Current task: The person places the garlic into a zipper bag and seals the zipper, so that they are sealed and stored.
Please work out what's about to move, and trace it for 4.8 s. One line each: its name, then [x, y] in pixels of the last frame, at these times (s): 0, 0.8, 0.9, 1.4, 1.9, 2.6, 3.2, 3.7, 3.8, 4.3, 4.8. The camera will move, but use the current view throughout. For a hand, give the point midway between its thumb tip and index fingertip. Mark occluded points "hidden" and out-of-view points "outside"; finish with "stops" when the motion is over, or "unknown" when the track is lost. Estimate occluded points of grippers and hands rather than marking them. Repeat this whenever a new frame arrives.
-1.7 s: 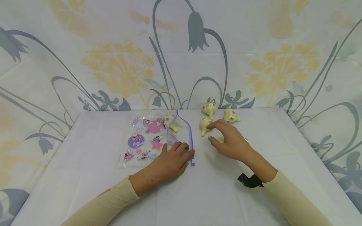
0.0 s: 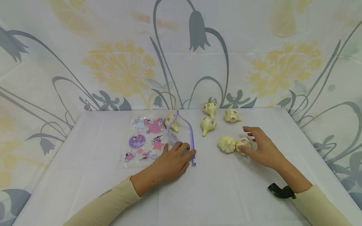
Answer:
garlic bulb: [243, 146] [245, 144] [245, 144] [246, 143] [246, 142] [245, 140] [238, 136] [229, 135] [227, 135] [221, 134] [215, 134]
right hand: [241, 138] [240, 141] [240, 141] [241, 140] [241, 140] [239, 138] [233, 135] [224, 134] [223, 135] [217, 134] [212, 133]

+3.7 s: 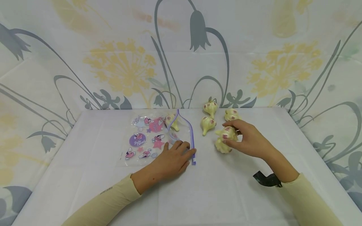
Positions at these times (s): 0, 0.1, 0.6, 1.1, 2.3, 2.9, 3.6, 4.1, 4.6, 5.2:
garlic bulb: [229, 134] [227, 134] [221, 133] [216, 132] [198, 130] [188, 130] [179, 130] [178, 130] [179, 131] [176, 130]
right hand: [224, 134] [223, 134] [217, 133] [212, 132] [194, 131] [184, 131] [177, 129] [175, 129] [180, 128] [179, 127]

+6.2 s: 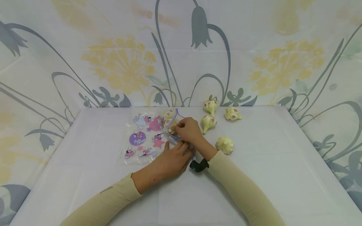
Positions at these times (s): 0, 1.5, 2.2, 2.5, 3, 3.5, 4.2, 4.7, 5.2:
right hand: [176, 129] [176, 132] [183, 130] [183, 130] [192, 132] [211, 132] [222, 138] [224, 143] [223, 144]

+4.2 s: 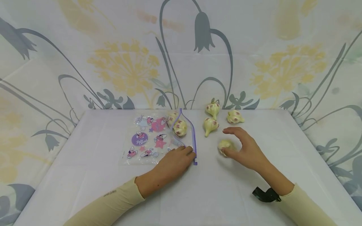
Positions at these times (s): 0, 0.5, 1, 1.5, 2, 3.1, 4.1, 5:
garlic bulb: [226, 148] [226, 147] [226, 147] [226, 147] [223, 144] [213, 139] [199, 133] [186, 130]
right hand: [224, 140] [226, 145] [225, 147] [224, 146] [221, 144] [211, 139] [198, 132] [185, 131]

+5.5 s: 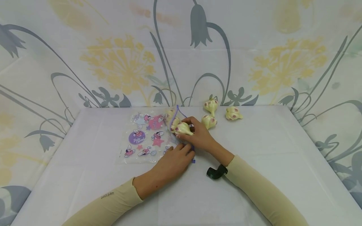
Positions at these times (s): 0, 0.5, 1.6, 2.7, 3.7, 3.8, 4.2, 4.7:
garlic bulb: [182, 129] [180, 129] [178, 129] [175, 126] [176, 128] [176, 128] stops
right hand: [181, 129] [181, 126] [180, 127] [177, 125] [177, 121] [177, 122] [174, 127] [174, 128]

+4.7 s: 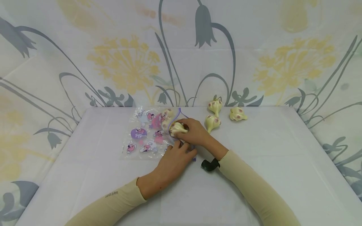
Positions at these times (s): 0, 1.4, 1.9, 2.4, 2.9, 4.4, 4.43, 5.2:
garlic bulb: [177, 129] [177, 129] [165, 129] [162, 131] stops
garlic bulb: [213, 122] [213, 122] [213, 122] [213, 122] hidden [209, 125] [209, 125] [201, 125]
right hand: [177, 128] [179, 129] [181, 130] [185, 126] [194, 120] [210, 123] [210, 123] [201, 125]

